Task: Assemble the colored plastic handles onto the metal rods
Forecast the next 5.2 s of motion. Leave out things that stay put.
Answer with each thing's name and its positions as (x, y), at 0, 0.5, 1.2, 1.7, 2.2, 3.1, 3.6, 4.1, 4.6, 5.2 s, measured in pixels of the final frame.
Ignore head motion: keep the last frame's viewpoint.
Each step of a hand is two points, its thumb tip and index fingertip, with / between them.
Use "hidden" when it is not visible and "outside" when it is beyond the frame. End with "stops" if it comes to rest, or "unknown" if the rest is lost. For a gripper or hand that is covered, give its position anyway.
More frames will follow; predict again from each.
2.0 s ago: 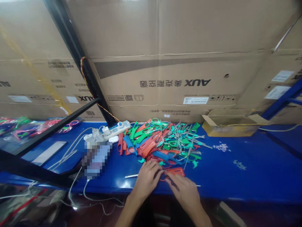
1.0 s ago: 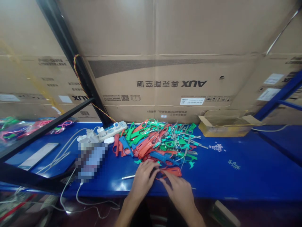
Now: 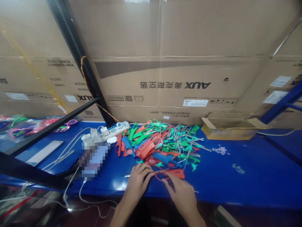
red plastic handle shell: (171, 174) (172, 174) (170, 174) (165, 174) stops
metal rod with green collar: (128, 176) (134, 176) (132, 175) (130, 176) (125, 177) (121, 177) (123, 178) (124, 176) stops
green plastic trigger: (140, 162) (146, 166) (155, 173) (153, 172) (154, 178) (153, 177) (155, 176) stops
left hand: (154, 172)/(155, 174) (159, 165)/(158, 165) (151, 176)/(155, 174) (150, 175)/(153, 167) (153, 177)/(152, 178) (153, 176)/(149, 176) (154, 173)/(151, 175) stops
right hand: (166, 180)/(165, 174) (166, 179)/(167, 173) (180, 181)/(177, 177) (167, 179)/(164, 177) (166, 184)/(161, 176) (164, 187)/(160, 178) (164, 187)/(159, 178) (164, 186)/(160, 177) stops

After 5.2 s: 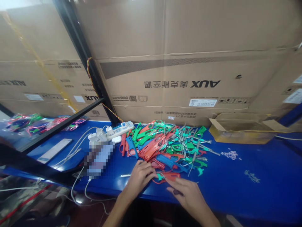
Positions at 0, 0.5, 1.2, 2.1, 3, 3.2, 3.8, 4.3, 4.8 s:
metal rod with green collar: (128, 176) (129, 176) (129, 173) (130, 172) (131, 173) (132, 175) (132, 177) (135, 174) (135, 172)
left hand: (159, 173)/(156, 177) (158, 174)/(156, 177) (158, 173)/(157, 174) (157, 172)/(157, 174) (158, 173)/(157, 175) (160, 177)/(160, 175) (164, 185)/(163, 175) (164, 186)/(165, 176) (164, 187)/(163, 173)
right hand: (169, 188)/(163, 179) (169, 187)/(163, 178) (168, 189)/(163, 177) (169, 188)/(163, 177) (170, 185)/(164, 178) (172, 186)/(166, 176) (172, 182)/(167, 175) (170, 185)/(166, 177) (169, 185)/(167, 174)

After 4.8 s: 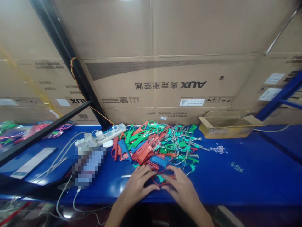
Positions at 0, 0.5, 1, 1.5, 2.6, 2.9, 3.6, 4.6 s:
metal rod with green collar: (129, 176) (145, 175) (140, 175) stops
dark-handled small screwdriver: (176, 188) (178, 189) (181, 191) (223, 154) (217, 151) (219, 151) (178, 140) (176, 143)
thin white wire piece with metal tip: hidden hidden hidden hidden hidden (154, 136) (164, 139) (162, 143)
tiny white plastic fitting: hidden hidden hidden hidden hidden (213, 149) (169, 137) (165, 143)
left hand: (159, 188)/(157, 174) (143, 165)/(146, 161) (148, 130)/(148, 130) (143, 131)/(144, 132) (152, 134)/(153, 135) (153, 135)/(155, 135) (158, 141)/(164, 140) (162, 144)/(163, 144)
right hand: (164, 185)/(162, 175) (168, 182)/(166, 171) (169, 184)/(167, 176) (214, 149)/(213, 149) (211, 148)/(211, 150) (213, 147)/(213, 147) (170, 137)/(170, 138) (167, 142)/(166, 145)

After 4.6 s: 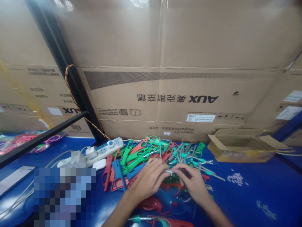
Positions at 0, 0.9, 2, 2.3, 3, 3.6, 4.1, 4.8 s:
metal rod with green collar: (138, 219) (138, 219) (138, 219) (138, 219) (138, 219) (138, 219) (138, 219) (116, 223)
dark-handled small screwdriver: (186, 173) (185, 174) (188, 174) (188, 174) (189, 173) (188, 182) outside outside
thin white wire piece with metal tip: (168, 171) (168, 171) (170, 172) (170, 171) (172, 168) (175, 174) (184, 210) (172, 218)
tiny white plastic fitting: (171, 170) (171, 171) (172, 170) (172, 170) (176, 167) (177, 173) (189, 210) (183, 214)
left hand: (169, 174)/(169, 172) (169, 174)/(169, 172) (170, 175)/(171, 171) (170, 175)/(171, 171) (168, 171)/(170, 168) (174, 176)/(179, 174) (173, 207)/(176, 206) (149, 218)/(154, 215)
right hand: (174, 170)/(172, 173) (174, 171)/(172, 175) (176, 170)/(171, 168) (175, 171)/(171, 170) (179, 168)/(173, 161) (173, 182)/(171, 178) (198, 225)/(193, 216) outside/(186, 221)

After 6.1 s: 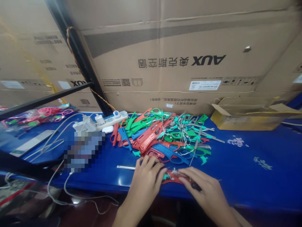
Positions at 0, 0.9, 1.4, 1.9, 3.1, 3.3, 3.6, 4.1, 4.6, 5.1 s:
metal rod with green collar: (131, 168) (133, 174) (134, 173) (134, 173) (134, 172) (121, 172) (121, 173) stops
left hand: (165, 169)/(166, 168) (166, 171)/(168, 174) (166, 172)/(170, 175) (167, 172)/(169, 176) (166, 174)/(170, 166) (156, 178)/(156, 165) (159, 186)/(158, 174) (159, 185)/(158, 172) (159, 185)/(159, 176) (159, 185)/(162, 173)

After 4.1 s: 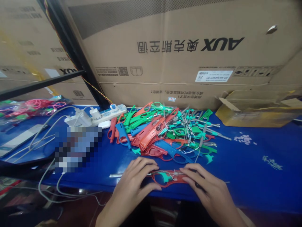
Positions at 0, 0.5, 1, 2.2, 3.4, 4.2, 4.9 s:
metal rod with green collar: (119, 175) (120, 176) (120, 176) (121, 174) (123, 165) (144, 167) (147, 166)
green plastic trigger: (165, 177) (165, 177) (166, 176) (166, 175) (165, 173) stops
dark-handled small screwdriver: (200, 187) (198, 185) (199, 185) (199, 188) (200, 186) (200, 184) (200, 180)
left hand: (161, 186)/(160, 172) (161, 186)/(161, 176) (161, 186)/(164, 173) (160, 184)/(161, 171) (159, 179)/(159, 164) (150, 165)/(152, 163) (151, 140)/(150, 139)
right hand: (188, 178)/(180, 172) (188, 176)/(179, 173) (188, 176)/(179, 172) (184, 180)/(176, 169) (185, 182)/(179, 171) (182, 180)/(182, 170) (182, 175)/(183, 160)

